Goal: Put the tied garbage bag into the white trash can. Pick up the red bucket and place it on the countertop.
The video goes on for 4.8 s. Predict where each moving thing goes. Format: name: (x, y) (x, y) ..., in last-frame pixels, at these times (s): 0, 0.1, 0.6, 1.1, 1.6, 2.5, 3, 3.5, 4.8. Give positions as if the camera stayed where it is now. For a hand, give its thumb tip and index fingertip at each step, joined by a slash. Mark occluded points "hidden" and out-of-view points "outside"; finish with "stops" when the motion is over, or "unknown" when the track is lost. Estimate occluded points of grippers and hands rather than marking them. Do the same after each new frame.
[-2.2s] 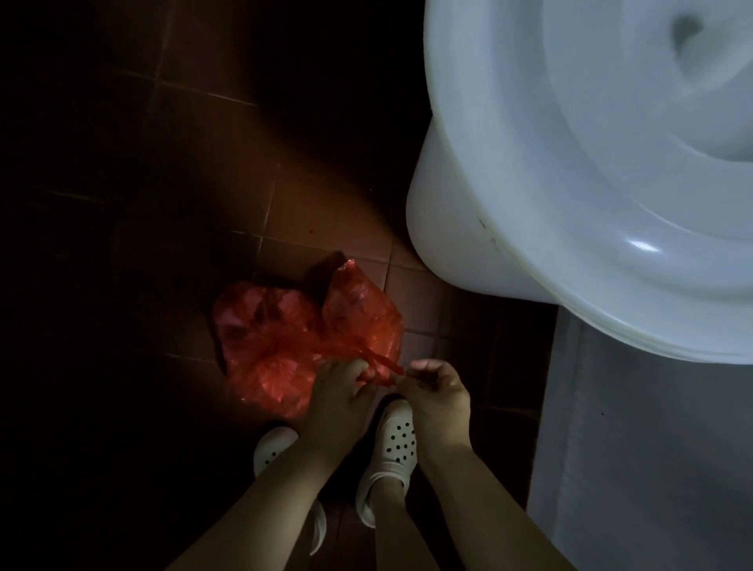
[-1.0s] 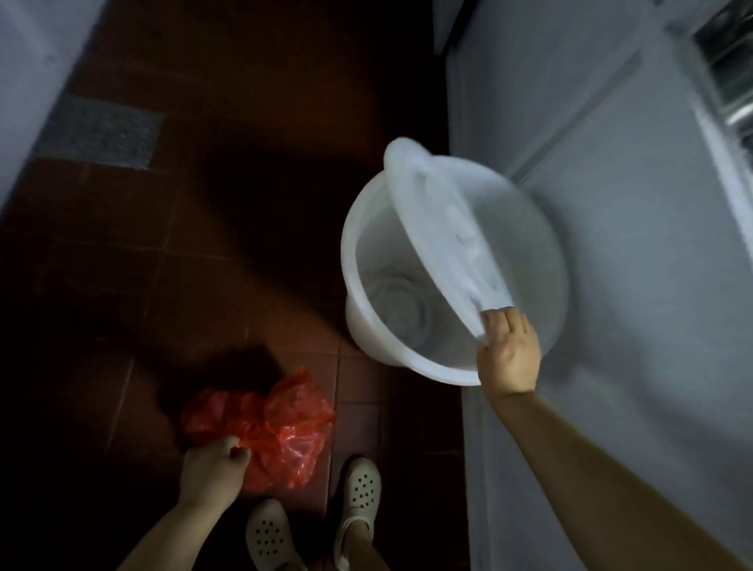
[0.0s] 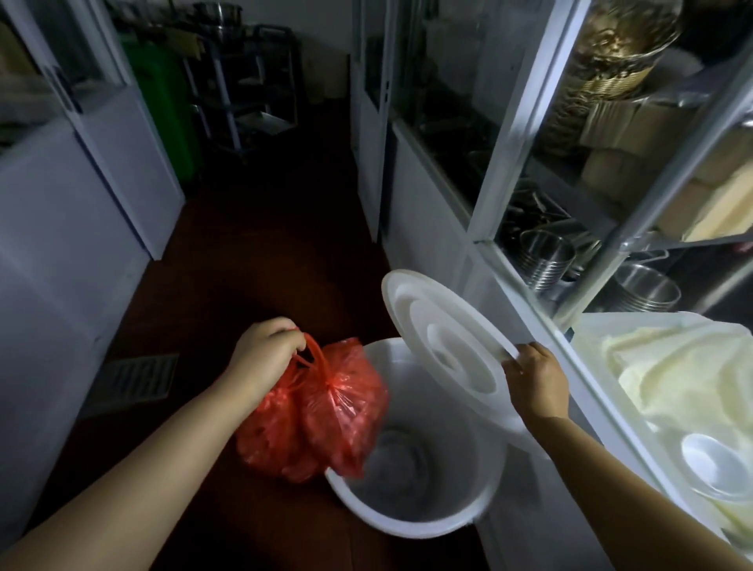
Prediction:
tied red plastic garbage bag: (315, 412) (351, 394) (402, 410) (378, 438) (378, 438) hidden hidden hidden hidden
round white trash can lid: (453, 350) (451, 345) (441, 336) (417, 343) (393, 382) (396, 411) (398, 409) (401, 409) hidden
left hand: (303, 345)/(301, 352) (326, 332)/(322, 341) (402, 378)/(397, 381) (363, 414)/(377, 408) (348, 382)/(362, 359) (321, 452)/(328, 453) (325, 447)/(343, 446) (399, 486)/(409, 490) unknown
right hand: (508, 361)/(513, 354) (507, 351)/(511, 345) (488, 359)/(489, 351) (464, 374)/(462, 366) (417, 422)/(410, 408) (372, 526)/(375, 494) (380, 505)/(376, 475) (445, 555)/(447, 541) unknown

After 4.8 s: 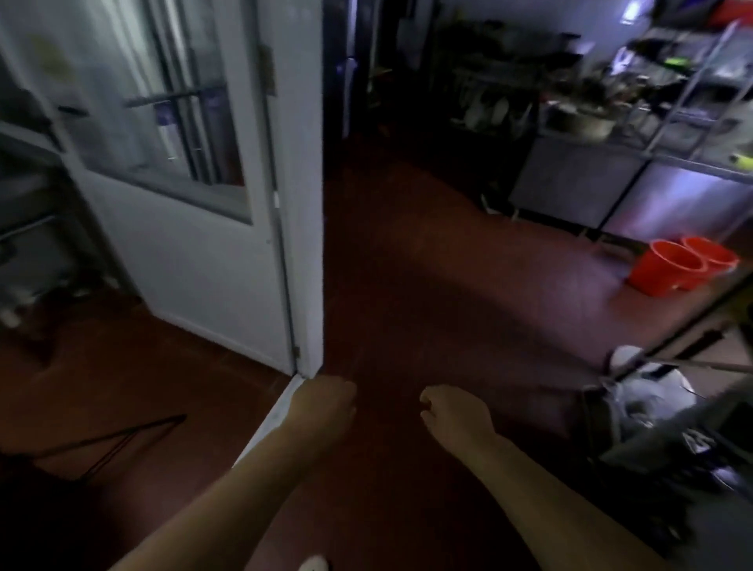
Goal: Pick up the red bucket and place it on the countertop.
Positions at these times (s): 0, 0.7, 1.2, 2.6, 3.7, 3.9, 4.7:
red plastic bucket with wire handle: (666, 268) (666, 268) (666, 268) (666, 268) (666, 268) (666, 268) (696, 248)
left hand: (353, 398)/(349, 397) (512, 237)/(507, 237) (551, 196)/(547, 198) (663, 167)/(661, 169) (680, 218)/(678, 220) (667, 232)/(666, 234) (687, 221)/(684, 221)
right hand: (421, 405)/(419, 402) (562, 259)/(558, 261) (599, 212)/(598, 214) (702, 180)/(700, 184) (724, 237)/(721, 240) (708, 253)/(705, 255) (736, 241)/(740, 245)

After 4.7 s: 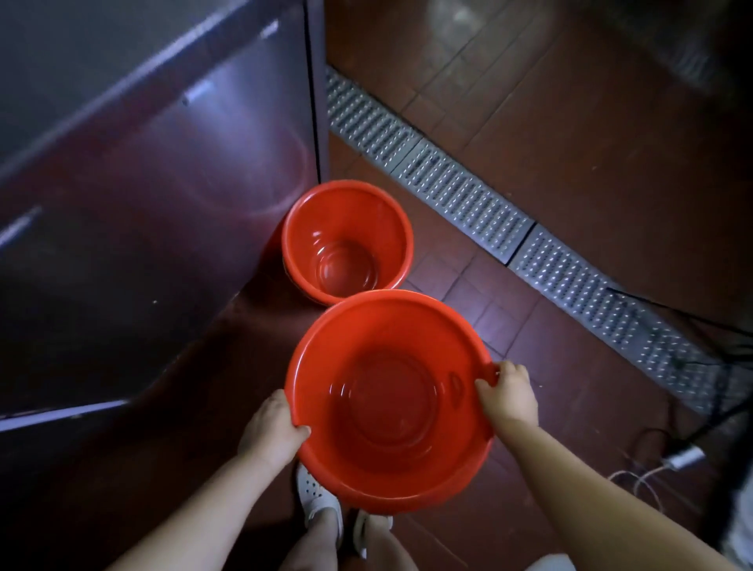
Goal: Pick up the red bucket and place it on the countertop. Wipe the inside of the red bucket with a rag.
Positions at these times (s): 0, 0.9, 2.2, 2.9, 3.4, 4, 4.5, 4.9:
red plastic bucket with wire handle: (391, 398) (613, 47) outside outside outside outside outside outside
left hand: (308, 426)/(292, 403) outside unknown
right hand: (477, 381)/(489, 372) outside outside outside outside outside outside outside

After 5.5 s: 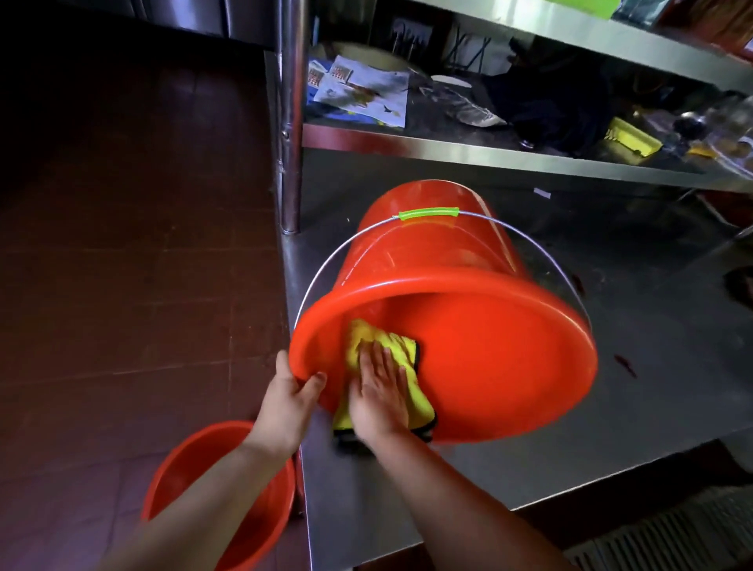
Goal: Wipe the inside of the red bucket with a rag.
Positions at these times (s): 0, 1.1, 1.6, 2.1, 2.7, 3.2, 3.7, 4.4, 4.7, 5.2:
red plastic bucket with wire handle: (441, 318) (439, 310) (436, 310) (436, 314) (418, 305) (434, 309) (423, 310) (434, 315) (417, 307) (418, 309)
yellow rag with black edging: (384, 383) (367, 390) (408, 316) (356, 399) (397, 312) (346, 384) (400, 317) (371, 367) (400, 314) (343, 389)
left hand: (319, 373)/(310, 360) (307, 378)/(305, 362) (294, 349)/(286, 352) (303, 386)/(298, 367) (279, 349)/(272, 339) (292, 385)/(287, 369) (280, 358)/(274, 344) (285, 380)/(275, 373) (277, 364)/(271, 352) (287, 397)/(277, 373)
right hand: (353, 374)/(364, 340) (334, 393)/(344, 362) (372, 311)/(387, 289) (323, 407)/(332, 374) (363, 305)/(374, 282) (312, 388)/(323, 357) (366, 311)/(376, 289) (336, 366)/(341, 333) (365, 311)/(374, 288) (306, 396)/(315, 360)

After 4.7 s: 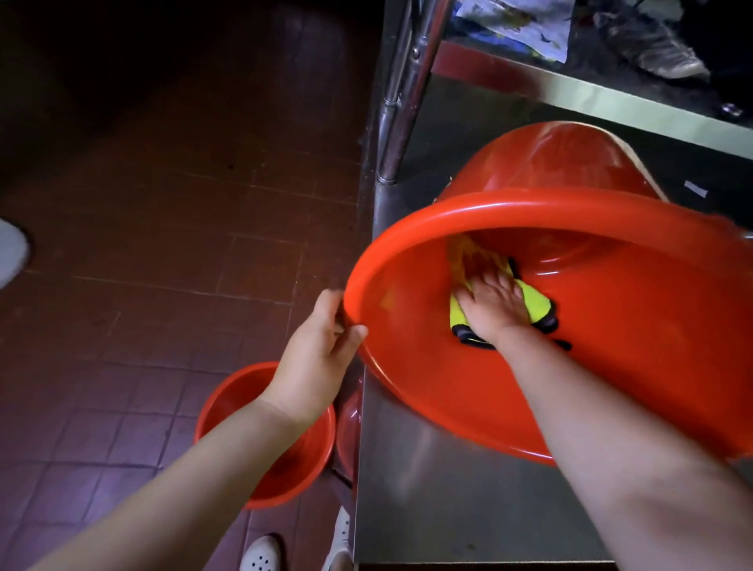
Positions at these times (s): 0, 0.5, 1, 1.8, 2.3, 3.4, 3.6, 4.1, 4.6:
red plastic bucket with wire handle: (559, 297) (551, 299) (547, 300) (568, 314) (540, 299) (545, 311) (554, 315) (549, 311) (559, 320)
yellow rag with black edging: (500, 300) (424, 371) (492, 303) (459, 342) (474, 308) (455, 334) (417, 379) (491, 305) (416, 376)
left hand: (363, 324)/(360, 309) (363, 363)/(359, 335) (360, 314)/(352, 297) (375, 344)/(371, 333) (360, 368)/(365, 344) (354, 361)/(360, 352) (355, 360)/(359, 354) (347, 308)/(342, 282) (350, 343)/(354, 333)
right hand: (458, 287)/(472, 263) (382, 368)/(397, 330) (449, 290)/(468, 265) (422, 329)/(440, 294) (439, 290)/(456, 259) (416, 319)/(436, 285) (376, 376)/(393, 336) (450, 290)/(469, 265) (376, 374)/(395, 326)

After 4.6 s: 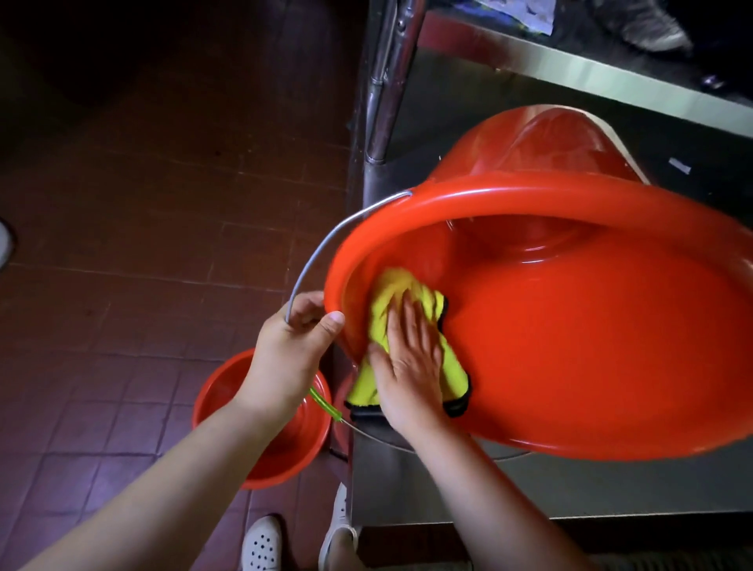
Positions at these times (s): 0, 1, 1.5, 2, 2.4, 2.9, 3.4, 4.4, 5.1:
red plastic bucket with wire handle: (544, 285) (531, 277) (549, 285) (544, 287) (550, 294) (534, 284) (546, 299) (558, 322) (540, 308)
yellow rag with black edging: (408, 347) (460, 301) (453, 319) (469, 294) (435, 333) (488, 288) (422, 356) (421, 378) (476, 304)
left hand: (342, 314)/(346, 304) (325, 322)/(328, 312) (337, 283)/(328, 263) (351, 321)/(349, 310) (358, 316)/(350, 308) (365, 292)/(321, 248) (359, 320)/(343, 310) (366, 332)/(357, 319) (360, 356)/(352, 315)
right hand: (369, 346)/(386, 300) (416, 285)/(433, 254) (414, 305)/(425, 268) (431, 276)/(452, 247) (395, 326)/(414, 289) (444, 274)/(460, 242) (379, 353)/(391, 311) (381, 382)/(391, 335) (434, 287)/(452, 251)

